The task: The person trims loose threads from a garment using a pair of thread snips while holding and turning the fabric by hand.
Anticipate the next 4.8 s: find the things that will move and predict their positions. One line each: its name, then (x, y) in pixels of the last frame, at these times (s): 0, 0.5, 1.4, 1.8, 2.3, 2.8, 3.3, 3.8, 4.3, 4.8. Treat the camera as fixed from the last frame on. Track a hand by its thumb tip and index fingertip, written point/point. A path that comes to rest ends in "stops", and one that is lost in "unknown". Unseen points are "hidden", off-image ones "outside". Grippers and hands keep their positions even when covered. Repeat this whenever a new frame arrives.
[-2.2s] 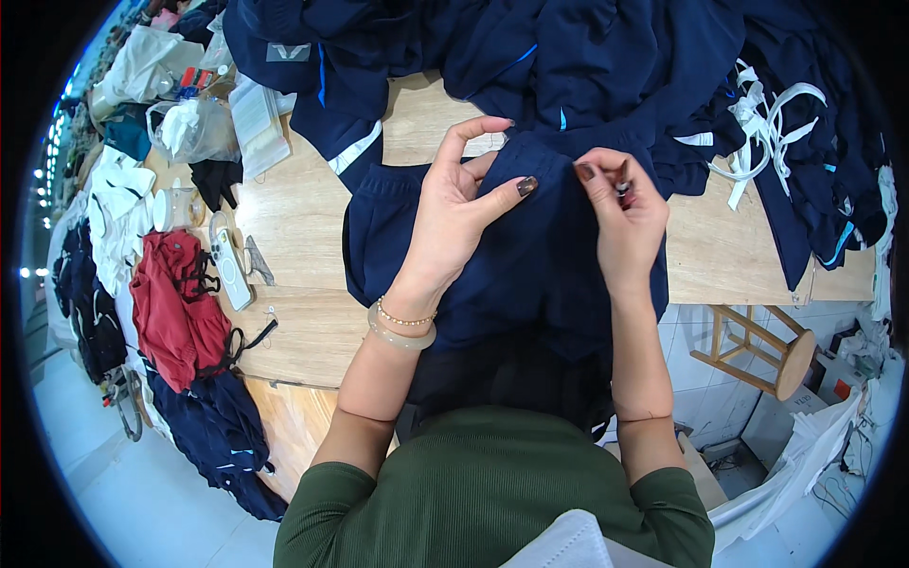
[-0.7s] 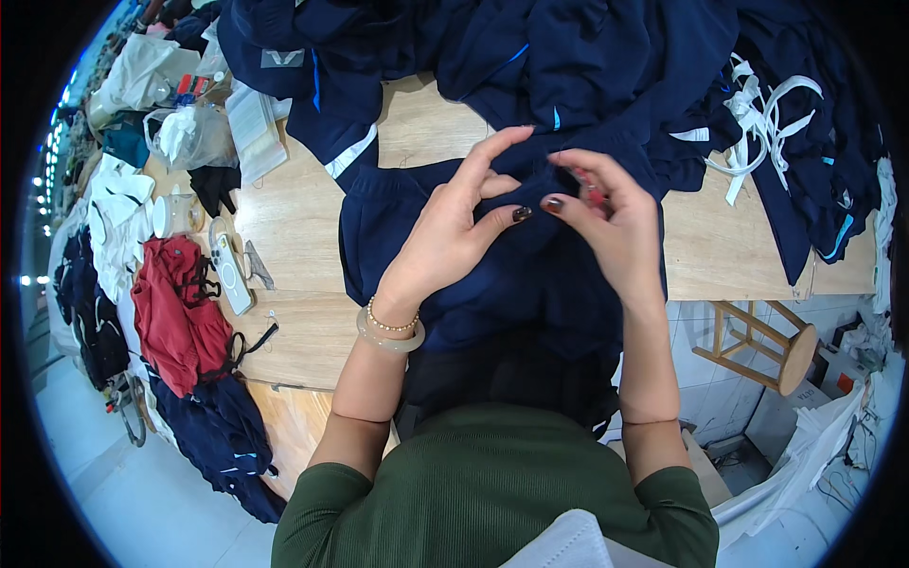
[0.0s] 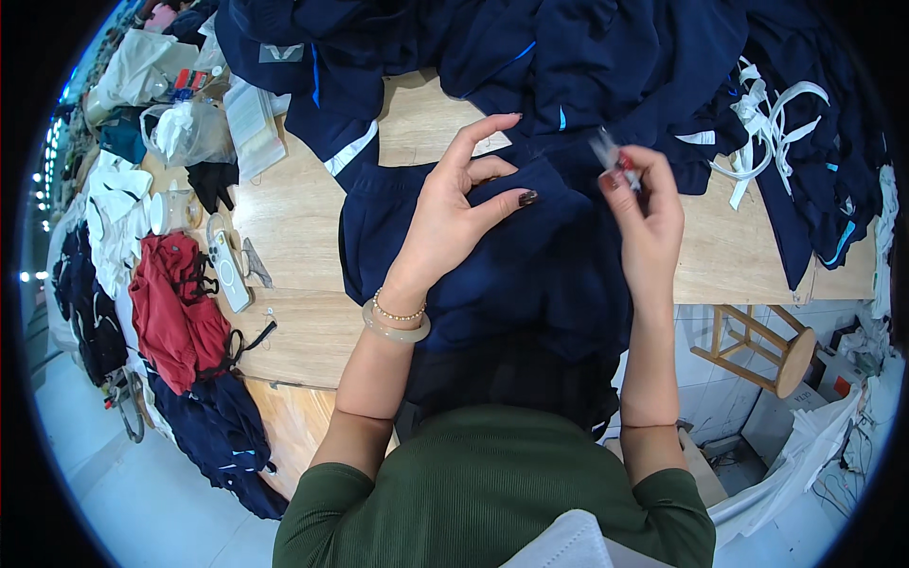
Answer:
red-handled thread snips: (615, 160) (586, 205) (588, 206) (585, 206) (594, 194) (612, 185) (564, 154) (592, 146) (575, 168) (558, 159)
left hand: (521, 199)/(511, 119) (527, 203)/(520, 118) (529, 206)/(523, 122) (528, 206)/(522, 121) (532, 209)/(525, 128) (533, 205)/(528, 127) (528, 187)/(526, 141) (509, 155)/(511, 149) (496, 144)/(496, 142) (497, 145)/(497, 144)
right hand: (611, 173)/(614, 160) (574, 216)/(592, 194) (574, 215)/(592, 192) (574, 216)/(594, 193) (575, 212)/(593, 185) (579, 203)/(600, 177) (551, 173)/(548, 176) (569, 156)/(560, 161) (570, 178)/(585, 163) (557, 173)/(563, 150)

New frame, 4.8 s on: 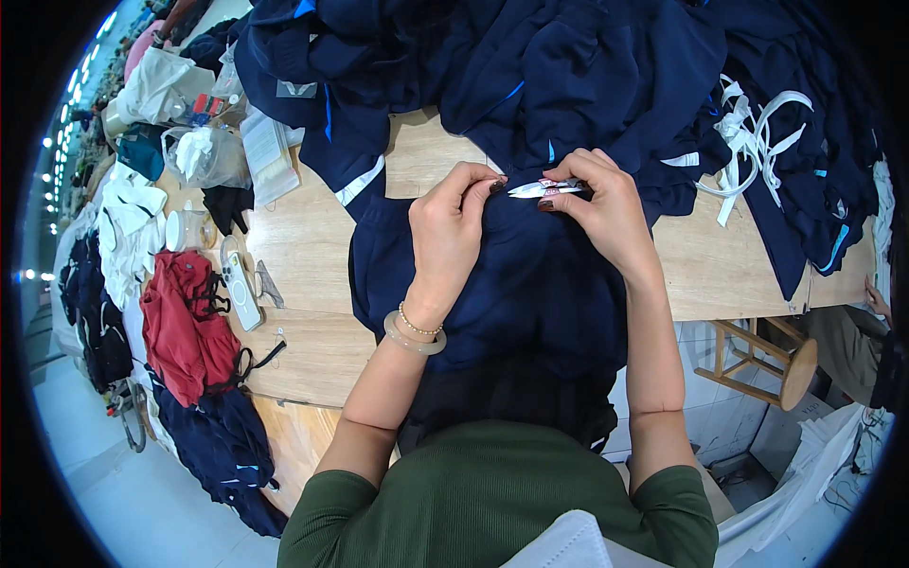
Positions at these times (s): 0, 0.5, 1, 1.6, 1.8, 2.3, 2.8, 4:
navy blue trousers: (518, 267) (519, 264) (516, 267) (533, 281) (531, 272) stops
red-handled thread snips: (548, 189) (559, 168) (559, 201) (484, 186) (463, 189) (499, 171) (558, 155) (536, 135)
left hand: (491, 178)/(492, 177) (463, 177)/(466, 179) (450, 182)/(456, 183) (451, 181)/(459, 178) (435, 182)/(442, 177) (461, 175)/(465, 176) (453, 176)/(462, 177) (441, 166)/(426, 145)
right hand: (548, 202)/(553, 180) (547, 177)/(552, 170) (550, 212)/(560, 195) (497, 197)/(498, 173) (478, 193)/(480, 181) (511, 178)/(509, 166) (554, 157)/(568, 162) (542, 146)/(546, 130)

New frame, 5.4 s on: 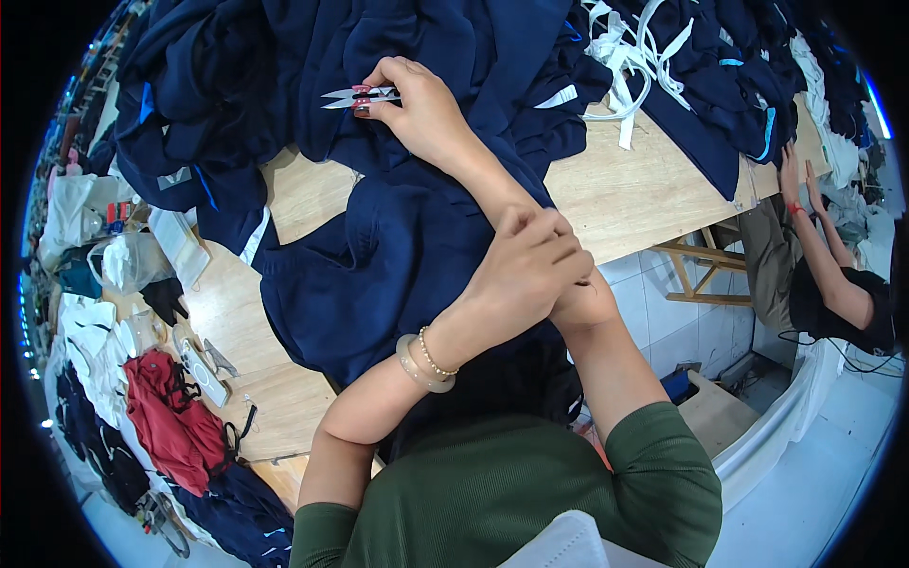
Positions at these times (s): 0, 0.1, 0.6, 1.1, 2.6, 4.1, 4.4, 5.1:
navy blue trousers: (412, 256) (412, 256) (415, 261) (395, 275) (413, 278) (410, 278) (425, 277) (429, 273)
red-handled thread snips: (361, 98) (361, 96) (411, 110) (434, 149) (498, 280) (504, 187) stops
left hand: (560, 271)/(572, 270) (533, 218)/(539, 177) (365, 216)/(360, 205) (379, 244)/(377, 220) (333, 288)/(354, 246) (321, 226)/(317, 227) (405, 222)/(406, 219) (407, 226)/(403, 219)
right hand: (359, 110)/(372, 91) (356, 111)/(370, 88) (380, 130)/(373, 145) (406, 183)/(405, 196) (501, 238)/(470, 229) (455, 194)/(440, 194) stops

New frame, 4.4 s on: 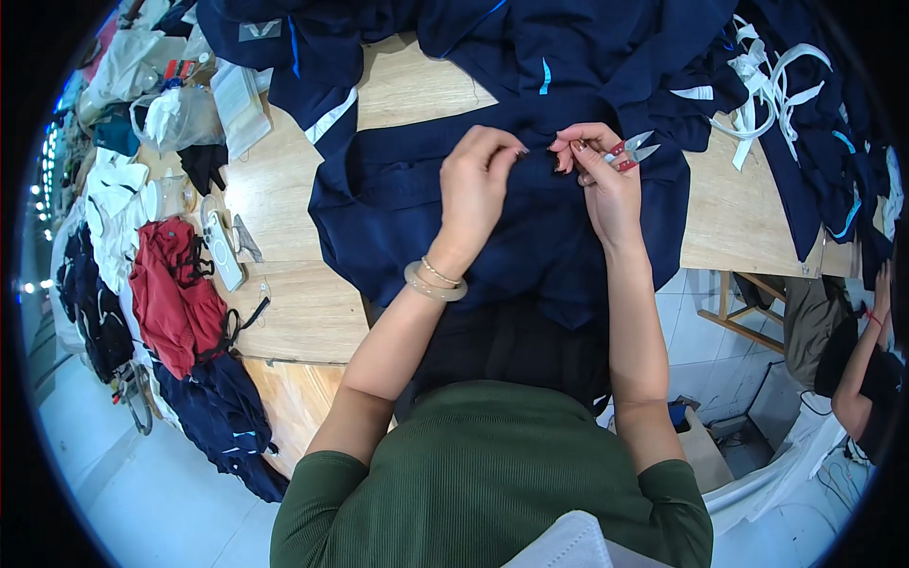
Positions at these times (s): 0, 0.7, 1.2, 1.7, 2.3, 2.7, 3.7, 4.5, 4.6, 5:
red-handled thread snips: (628, 153) (631, 147) (576, 117) (551, 136) (548, 141) (555, 147) (545, 147) (571, 141) stops
left hand: (510, 150)/(513, 147) (511, 155)/(510, 146) (498, 138)/(502, 141) (502, 130)/(503, 134) (505, 133)/(507, 136) (503, 133)/(505, 135) (504, 132)/(506, 135) (489, 127)/(496, 132) (505, 145)/(507, 143) (516, 159)/(519, 146)
right hand: (577, 141)/(562, 134) (581, 136)/(565, 128) (578, 123)/(584, 113) (557, 140)/(561, 127) (550, 146)/(557, 137) (558, 151)/(565, 140) (545, 151)/(554, 142) (571, 149)/(577, 132) stops

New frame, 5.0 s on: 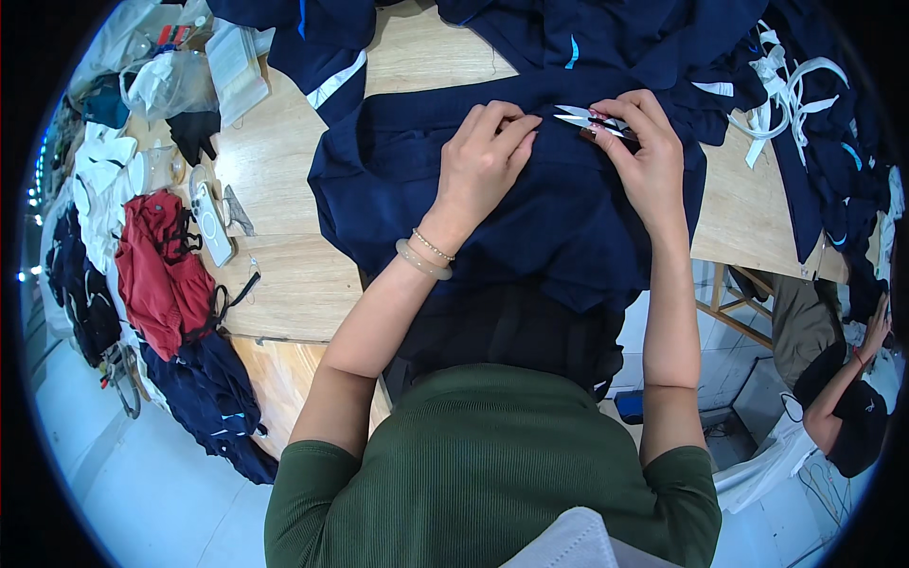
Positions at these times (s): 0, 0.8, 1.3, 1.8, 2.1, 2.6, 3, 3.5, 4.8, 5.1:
red-handled thread snips: (594, 121) (569, 128) (573, 126) (574, 127) (568, 131) (550, 129) (585, 106) (605, 114) (558, 122) (566, 120)
left hand: (529, 135)/(534, 122) (522, 125)/(524, 118) (511, 120)/(514, 111) (513, 134)/(515, 121) (508, 128)/(507, 120) (511, 128)/(510, 118) (400, 105)/(400, 93) (506, 114)/(505, 113) (514, 140)/(520, 116) (527, 163)/(521, 140)
right hand: (592, 129)/(599, 112) (571, 136)/(579, 122) (574, 134)/(579, 120) (576, 134)/(583, 120) (569, 135)/(574, 122) (558, 134)/(560, 118) (582, 117)/(588, 98) (601, 124)/(606, 104) (559, 134)/(569, 111) (563, 128)/(571, 107)

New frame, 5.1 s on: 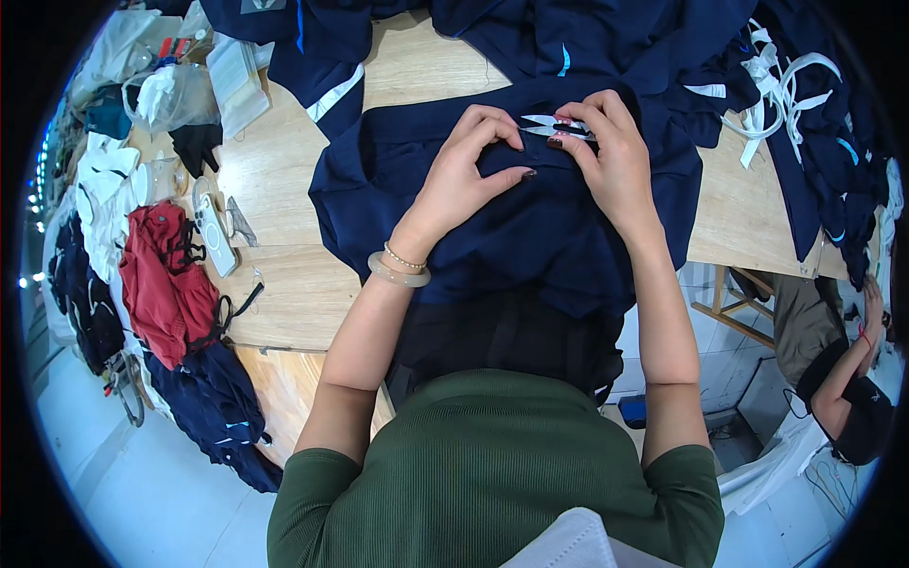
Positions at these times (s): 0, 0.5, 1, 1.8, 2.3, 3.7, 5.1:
red-handled thread snips: (560, 128) (588, 119) (606, 148) (609, 147) (595, 132) (602, 129) (557, 148)
left hand: (523, 172)/(516, 150) (527, 144)/(525, 131) (514, 132)/(518, 131) (524, 163)/(513, 144) (505, 139)/(502, 131) (496, 123)/(496, 116) (511, 129)/(510, 132)
right hand: (557, 136)/(565, 115) (589, 131)/(597, 112) (608, 153)/(609, 141) (604, 153)/(607, 138) (591, 137)/(594, 124) (592, 134)/(595, 121) (560, 154)/(568, 137)

